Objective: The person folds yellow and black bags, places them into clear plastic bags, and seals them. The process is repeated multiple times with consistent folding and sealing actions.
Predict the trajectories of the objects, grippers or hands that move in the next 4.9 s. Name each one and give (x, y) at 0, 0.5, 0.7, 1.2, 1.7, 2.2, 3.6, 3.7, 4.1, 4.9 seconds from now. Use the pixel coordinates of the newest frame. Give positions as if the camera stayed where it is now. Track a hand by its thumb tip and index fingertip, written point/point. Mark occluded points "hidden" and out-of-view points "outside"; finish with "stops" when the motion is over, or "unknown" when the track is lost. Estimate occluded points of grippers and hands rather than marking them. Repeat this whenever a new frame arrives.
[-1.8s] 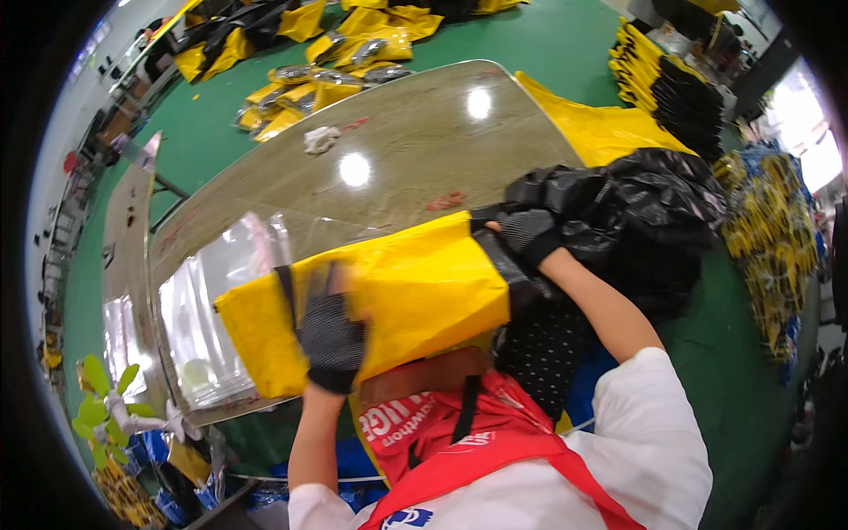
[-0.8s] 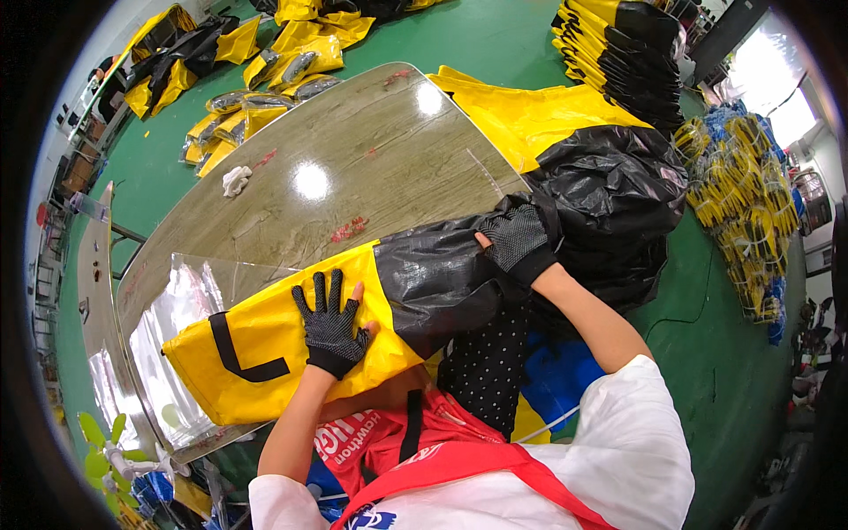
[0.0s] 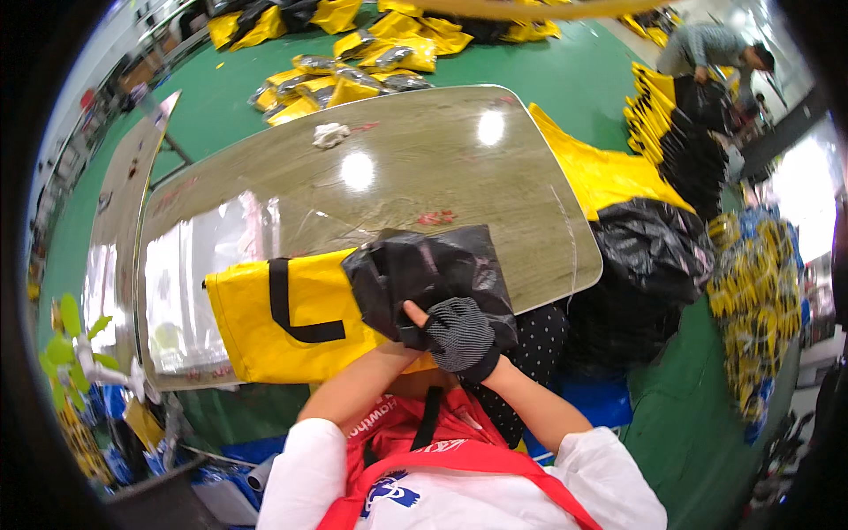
yellow and black bag: (364, 305) (352, 314) (357, 312) (352, 307) (349, 314) (424, 300) (462, 251) (466, 252) (468, 285) (352, 378)
clear plastic bag: (298, 232) (298, 232) (298, 232) (298, 232) (298, 232) (298, 232) (298, 232) (330, 252) (328, 279) (302, 280)
left hand: (454, 304)/(460, 271) (409, 287)/(404, 247) (412, 287)/(406, 247) (279, 309)/(262, 276) (229, 312)/(245, 302) (443, 254)/(414, 223) (412, 244)/(397, 255) (372, 180)/(360, 184) (345, 273)/(335, 248) (328, 352)/(324, 316)
right hand: (430, 332)/(409, 300) (413, 319)/(420, 271) (414, 319)/(423, 272) (377, 313)/(379, 272) (348, 330)/(342, 286) (384, 328)/(389, 303) (502, 287)/(502, 267) (507, 288)/(511, 268) (525, 311)/(521, 292) (426, 376)/(424, 349)

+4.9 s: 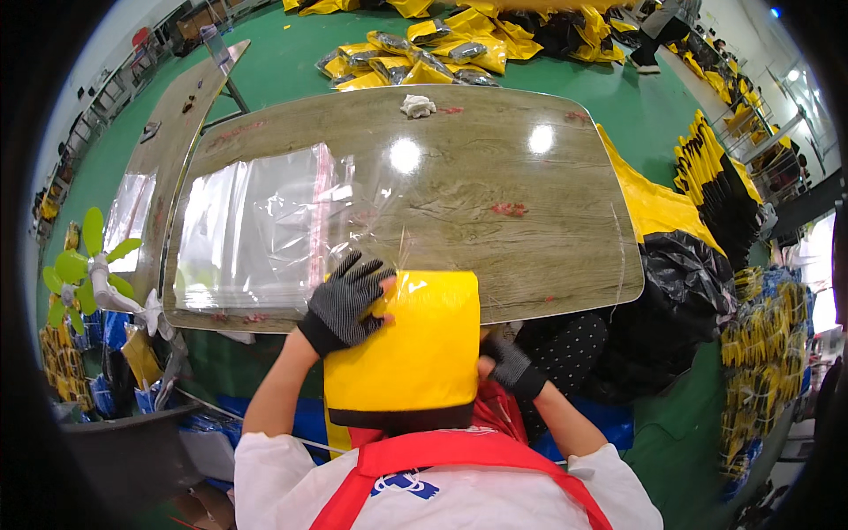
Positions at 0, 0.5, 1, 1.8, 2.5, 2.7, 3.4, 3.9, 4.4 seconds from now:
yellow and black bag: (403, 347) (408, 354) (397, 360) (432, 376) (431, 377) (425, 356) (494, 295) (539, 220) (555, 256)
clear plastic bag: (378, 238) (411, 222) (419, 236) (428, 269) (430, 317) (426, 314) (508, 292) (562, 182) (593, 268)
left hand: (388, 315)/(393, 279) (358, 338)/(354, 303) (345, 356)/(339, 315) (383, 377)/(374, 370) (378, 392)/(370, 370) (393, 435)/(391, 394) (471, 319)/(503, 264) (460, 246)/(463, 224) (508, 271)/(540, 222)
right hand: (475, 359)/(476, 332) (481, 300)/(473, 300) (463, 350)/(468, 334) (483, 392)/(482, 370) (482, 424)/(492, 363) (482, 427)/(501, 371) (522, 342)/(533, 300) (608, 318)/(614, 283) (552, 311)/(592, 262)

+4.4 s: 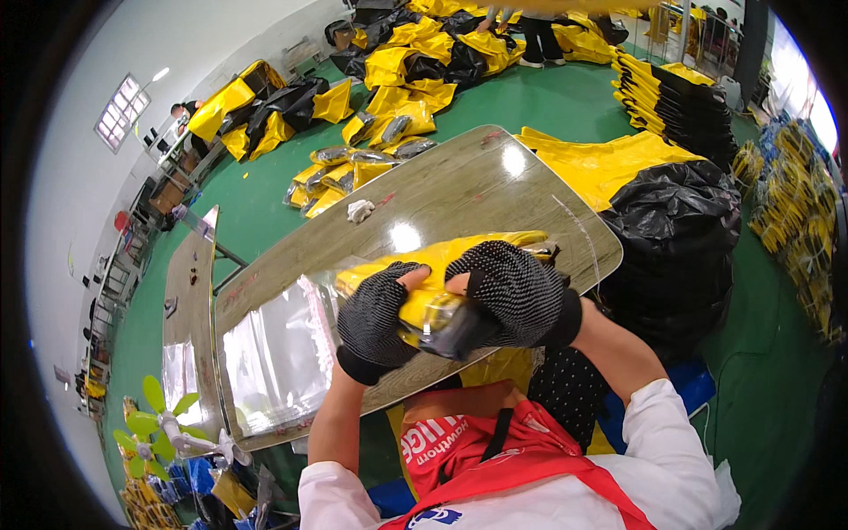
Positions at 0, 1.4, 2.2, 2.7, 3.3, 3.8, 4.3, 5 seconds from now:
yellow and black bag: (444, 291) (386, 311) (388, 403) (383, 392) (384, 380) (385, 383) (370, 378) (407, 355)
clear plastic bag: (437, 294) (382, 285) (378, 385) (375, 373) (380, 362) (380, 369) (363, 361) (407, 353)
thin adhesive backing strip: hidden hidden hidden hidden (464, 231) (565, 211) (572, 227) (572, 227)
left hand: (428, 318)/(421, 273) (181, 325)/(216, 302) (333, 318)/(351, 314) (327, 321)/(347, 315) (334, 345)/(332, 341) (291, 360)/(304, 351) (291, 353)/(307, 347) (355, 383)/(336, 366)
right hand: (466, 333)/(457, 285) (499, 164)/(479, 164) (341, 322)/(343, 316) (445, 147)/(451, 146) (456, 263)/(447, 272) (575, 225)/(560, 221) (408, 262)/(402, 274) (425, 374)/(411, 342)

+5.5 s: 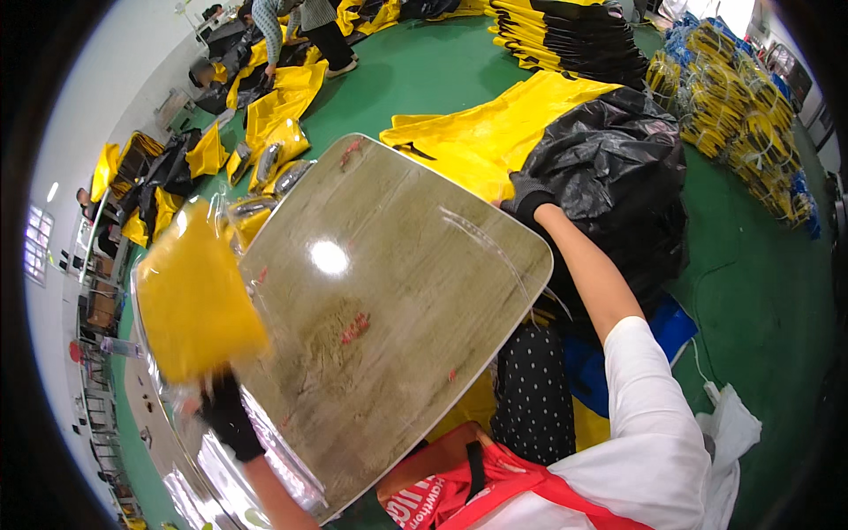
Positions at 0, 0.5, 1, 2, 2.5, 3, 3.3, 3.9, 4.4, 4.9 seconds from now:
yellow and black bag: (199, 298) (247, 160) hidden hidden hidden hidden hidden hidden hidden hidden
clear plastic bag: (199, 295) (247, 160) hidden hidden hidden hidden hidden hidden hidden hidden
yellow and black bag: (543, 146) (550, 136) (535, 152) (535, 356) (314, 395) (330, 413) (339, 420) (306, 393) (258, 436) (361, 455)
left hand: (231, 376)/(232, 359) (579, 378)/(585, 347) (423, 467)/(424, 452) (353, 290)/(341, 283) (219, 481)/(205, 470) (249, 441)/(258, 436) (263, 439)/(268, 442) (373, 394)/(345, 362) (364, 374)/(342, 341) (274, 512)/(257, 501)
right hand: (506, 197)/(516, 177) (515, 145)/(525, 141) (524, 225)/(525, 216) (493, 496)/(501, 483) (411, 428)/(396, 396) (424, 253)/(439, 224) (492, 202)/(498, 185) (324, 190)/(323, 157) (399, 368)/(368, 344) (501, 361)/(465, 352)

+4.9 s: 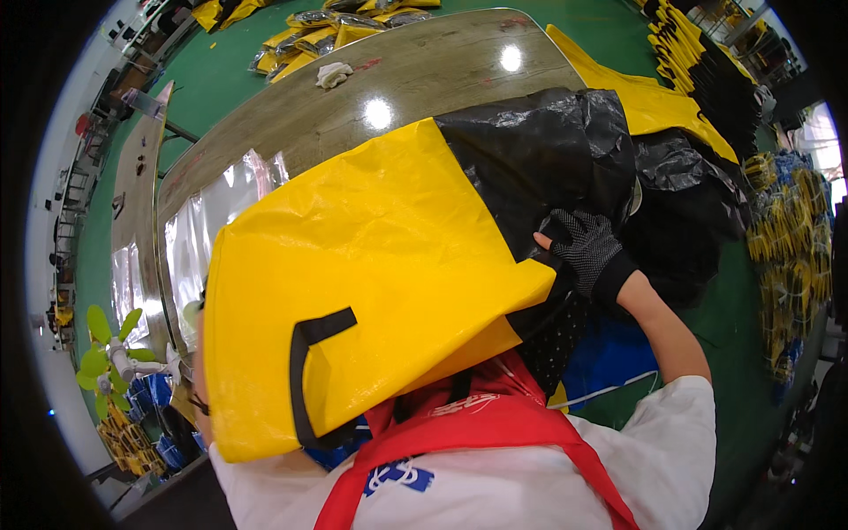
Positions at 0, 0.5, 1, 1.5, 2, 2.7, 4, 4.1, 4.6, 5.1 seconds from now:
yellow and black bag: (431, 252) (455, 235) (449, 249) (439, 232) (440, 234) (473, 221) (375, 244) (378, 241) (403, 232) (458, 220)
left hand: (226, 305)/(213, 287) (407, 341)/(417, 302) (498, 276)/(524, 240) (349, 307)/(350, 271) (271, 307)/(269, 305) (482, 239)/(471, 187) (247, 272)/(250, 271) (248, 266)/(261, 266) (322, 217)/(319, 188) (506, 212)/(530, 183)
right hand: (567, 255)/(544, 228) (562, 232)/(568, 184) (536, 313)/(537, 302) (502, 186)/(512, 184) (504, 178)/(513, 174) (584, 186)/(605, 181) (389, 254)/(387, 188) (375, 244)/(379, 182) (371, 256)/(366, 229) (408, 292)/(401, 267)

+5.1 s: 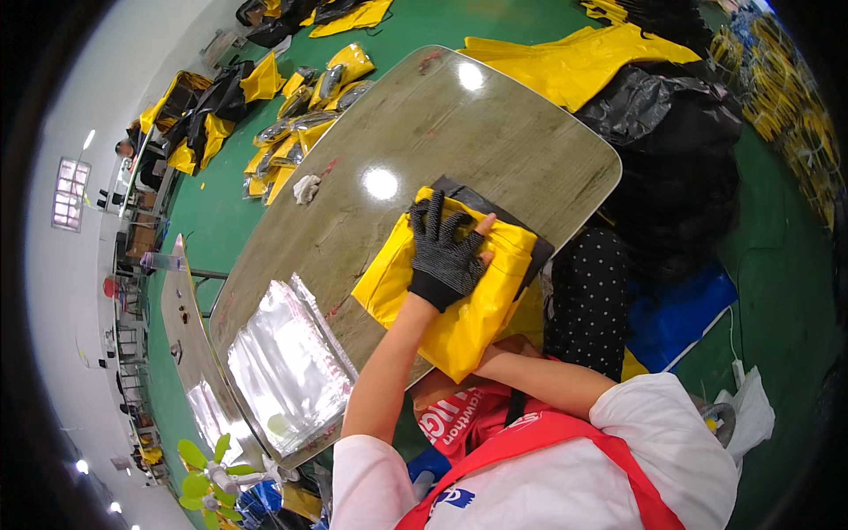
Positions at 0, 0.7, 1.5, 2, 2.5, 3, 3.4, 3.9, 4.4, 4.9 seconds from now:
yellow and black bag: (453, 276) (463, 283) (470, 220) (486, 216) (518, 215) (503, 313) (439, 393) (445, 387) (448, 384) (468, 386)
clear plastic bag: hidden hidden (284, 359) (281, 364) (373, 313) (367, 325) (338, 327) (358, 292) (385, 284) (395, 286)
left hand: (487, 251)/(494, 215) (456, 232)/(465, 215) (399, 227)/(407, 242) (304, 295)/(288, 284) (409, 328)/(394, 301) (377, 327)/(381, 301) (400, 371)/(391, 344) (407, 379)/(387, 349) (373, 371)/(352, 353) (428, 415)/(416, 392)
right hand: (444, 353)/(428, 335) (515, 289)/(495, 253) (519, 230)/(521, 228) (541, 222)/(535, 212) (582, 220)/(567, 204) (560, 303)/(542, 278) (457, 263)/(472, 266) (470, 282)/(469, 278) (513, 329)/(503, 317) (515, 371)/(503, 338)

